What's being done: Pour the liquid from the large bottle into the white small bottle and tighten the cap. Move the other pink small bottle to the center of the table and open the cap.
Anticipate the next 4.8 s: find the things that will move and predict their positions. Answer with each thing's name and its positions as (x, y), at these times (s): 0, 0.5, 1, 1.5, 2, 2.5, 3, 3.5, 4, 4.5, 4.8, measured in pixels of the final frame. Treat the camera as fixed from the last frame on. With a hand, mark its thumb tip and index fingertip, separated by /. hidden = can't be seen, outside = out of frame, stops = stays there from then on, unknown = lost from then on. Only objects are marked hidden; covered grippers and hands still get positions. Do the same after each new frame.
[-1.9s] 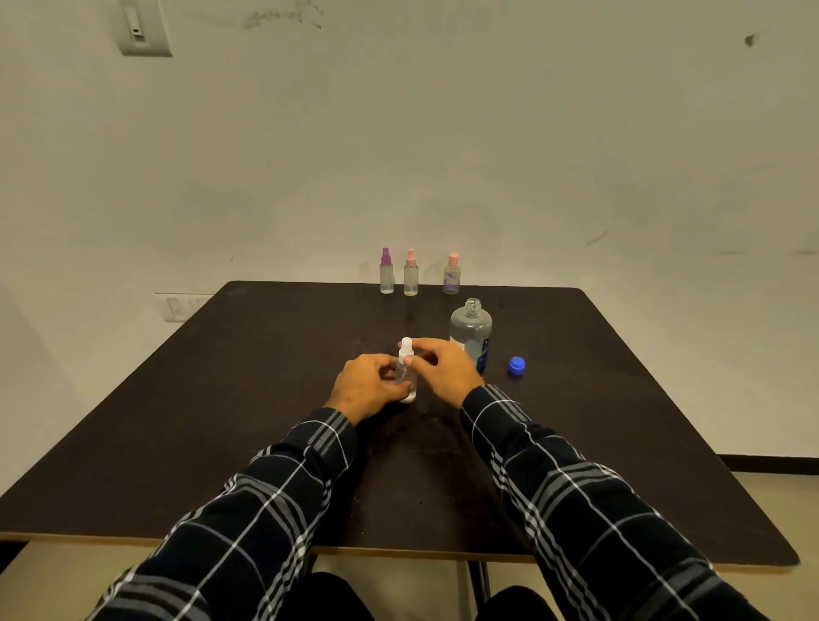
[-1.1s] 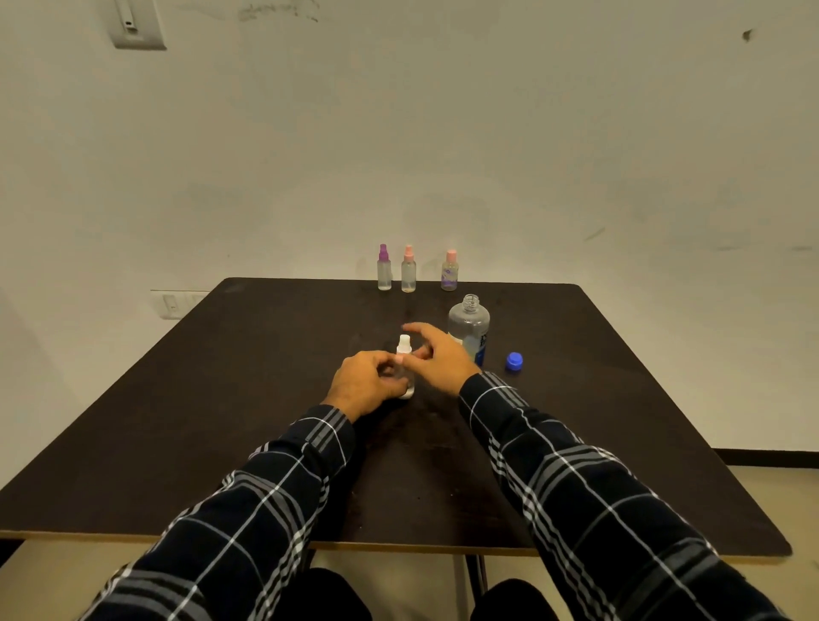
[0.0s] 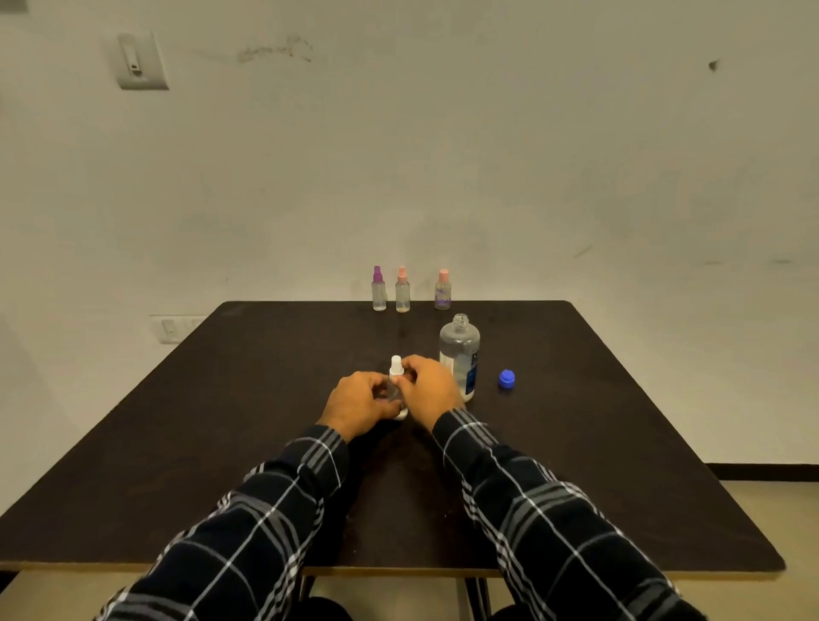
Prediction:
small clear spray bottle with white top: (398, 394) (399, 389) (418, 333) (431, 302) (429, 293) (430, 295) hidden hidden hidden (421, 297) (421, 297)
white spray cap: (397, 366) (399, 361) (418, 309) (431, 282) hidden hidden hidden hidden hidden (421, 276) (421, 276)
small clear bottle with purple label: (443, 294) (443, 294) (443, 294) (443, 294) (443, 294) (443, 294) (443, 294) (450, 296) (435, 311) (407, 365) (399, 397)
pink screw cap: (444, 274) (444, 274) (444, 274) (444, 274) (444, 274) (444, 274) (442, 279) (440, 284) (438, 289) (408, 337) (401, 366)
large clear bottle with label: (459, 357) (459, 360) (470, 345) (470, 335) (470, 331) (469, 331) (470, 329) (469, 328) (468, 329) (468, 350) (467, 352)
left hand: (401, 406)/(396, 395) (405, 399)/(397, 385) (423, 342)/(414, 333) (435, 312)/(424, 304) (423, 302)/(425, 265) (425, 304)/(425, 269) (442, 293)/(445, 262) (450, 285)/(442, 272) (438, 289)/(436, 283) (410, 339)/(415, 329) (404, 371)/(409, 356)
right hand: (395, 378)/(398, 367) (436, 396)/(473, 365) (450, 366)/(477, 352) (452, 354)/(479, 341) (453, 349)/(483, 336) (453, 347)/(484, 335) (454, 347)/(486, 334) (454, 347)/(485, 334) (452, 348)/(482, 335) (451, 381)/(477, 365) (469, 382)/(492, 375)

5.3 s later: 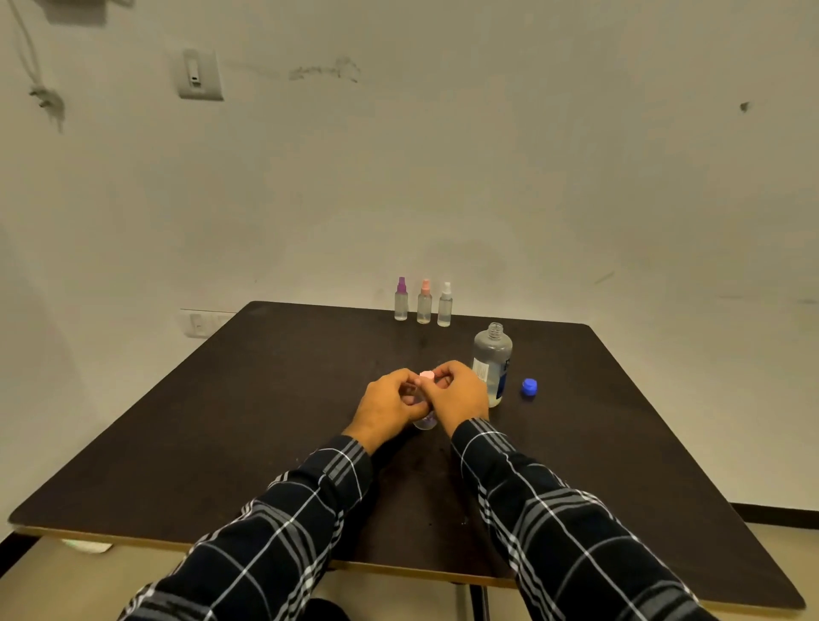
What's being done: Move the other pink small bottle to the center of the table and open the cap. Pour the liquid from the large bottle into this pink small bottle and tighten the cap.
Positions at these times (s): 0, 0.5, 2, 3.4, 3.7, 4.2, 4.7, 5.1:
small clear bottle with purple label: (425, 412) (426, 412) (427, 411) (417, 399) stops
pink screw cap: (426, 376) (427, 379) (429, 378) (456, 420) stops
large clear bottle with label: (490, 365) (490, 365) (490, 365) (489, 365) (478, 364) (467, 372) stops
right hand: (422, 377)/(432, 376) (429, 381)/(426, 372) (426, 385)/(427, 359) (465, 378)/(508, 343) (466, 380)/(482, 339) (465, 390)/(452, 350) (458, 391)/(451, 348) (464, 387)/(448, 344)

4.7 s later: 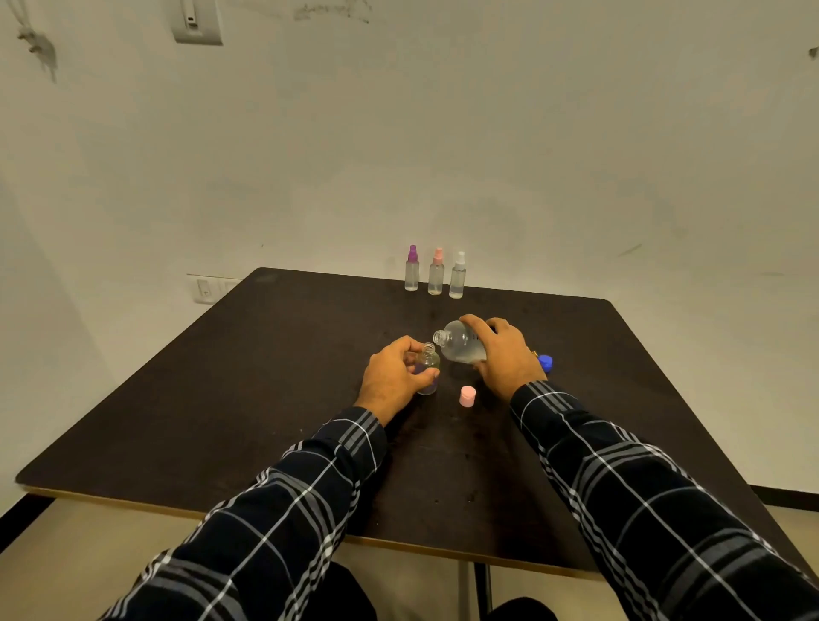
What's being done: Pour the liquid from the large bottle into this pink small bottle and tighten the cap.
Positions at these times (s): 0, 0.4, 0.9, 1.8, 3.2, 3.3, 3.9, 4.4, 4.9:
large clear bottle with label: (477, 344) (478, 342) (479, 337) (480, 328) stops
right hand: (470, 366)/(464, 321) (476, 362)/(461, 316) (482, 356)/(460, 315) (481, 353)/(456, 306) (483, 351)/(456, 304) stops

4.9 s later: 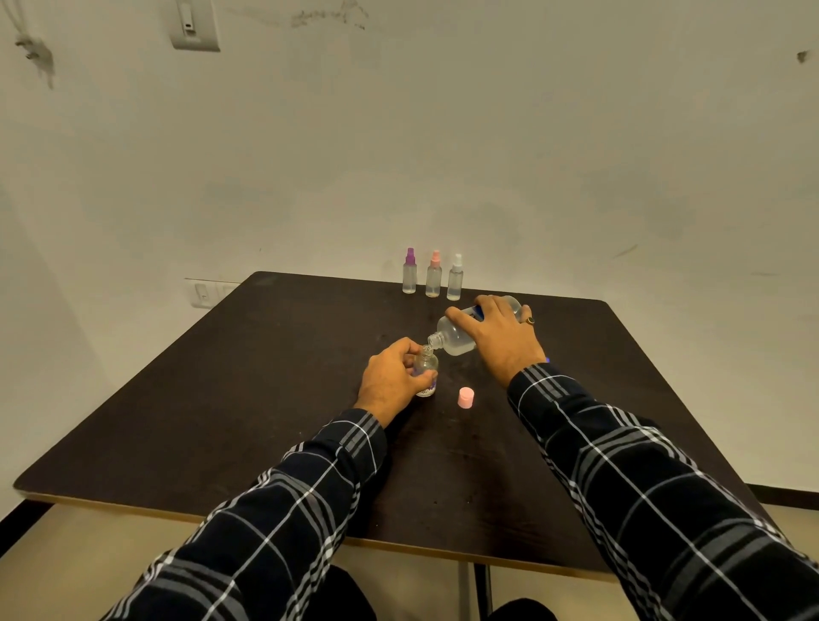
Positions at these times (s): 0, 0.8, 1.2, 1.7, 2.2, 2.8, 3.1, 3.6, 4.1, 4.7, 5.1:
pink screw cap: (466, 397) (466, 397) (466, 397) (466, 397) (466, 397) (466, 397) (466, 397) (466, 397) (466, 397) (464, 392) (427, 349)
large clear bottle with label: (477, 325) (477, 324) (477, 324) (476, 325) (476, 325) (476, 325) (477, 340) (481, 337) (496, 346) (500, 341) (500, 341)
right hand: (483, 349)/(452, 306) (483, 348)/(452, 306) (483, 347)/(452, 305) (482, 349)/(452, 305) (481, 349)/(451, 306) (481, 350)/(450, 305) (478, 358)/(458, 317) (469, 353)/(484, 308) (480, 365)/(505, 334) (462, 390)/(460, 379) (437, 358)/(426, 333)

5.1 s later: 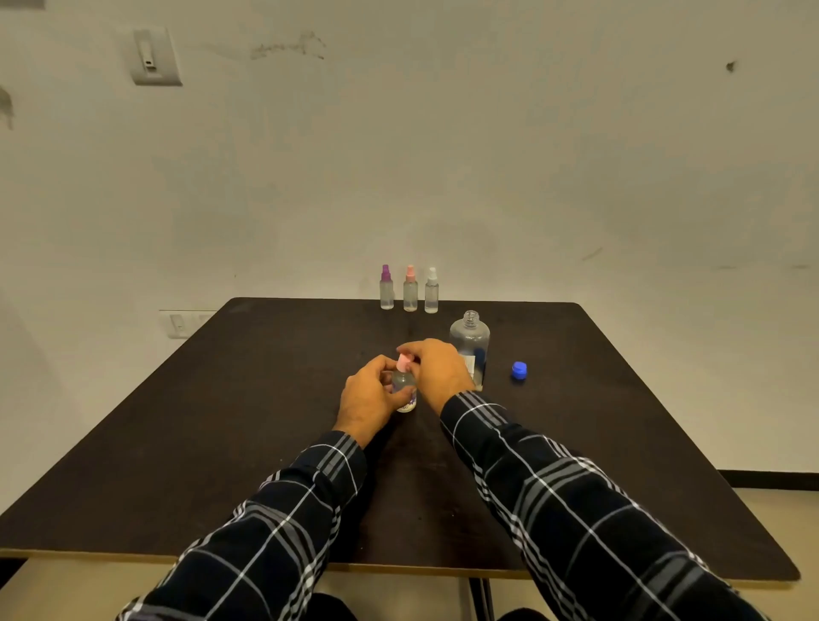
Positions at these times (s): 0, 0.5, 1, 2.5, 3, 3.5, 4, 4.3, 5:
small clear bottle with purple label: (404, 391) (404, 391) (405, 392) (402, 392) (401, 391) (401, 390) (406, 390) (420, 362) (456, 305)
pink screw cap: (404, 362) (404, 362) (405, 362) (404, 363) (403, 363) (404, 362) (405, 363) (421, 337) (457, 286)
large clear bottle with label: (470, 348) (470, 348) (470, 348) (470, 348) (470, 348) (470, 348) (470, 348) (473, 349) (480, 330)
left hand: (414, 392)/(404, 374) (412, 391)/(404, 372) (412, 392)/(403, 374) (411, 390)/(402, 375) (410, 386)/(402, 370) (413, 384)/(402, 371) (416, 394)/(403, 369) (429, 366)/(419, 342) (465, 306)/(452, 290)
right hand: (414, 370)/(403, 347) (394, 347)/(423, 350) (398, 368)/(398, 343) (402, 370)/(407, 354) (402, 364)/(407, 356) (405, 368)/(410, 359) (457, 361)/(491, 356) (451, 381)/(488, 356) (460, 366)/(490, 347)

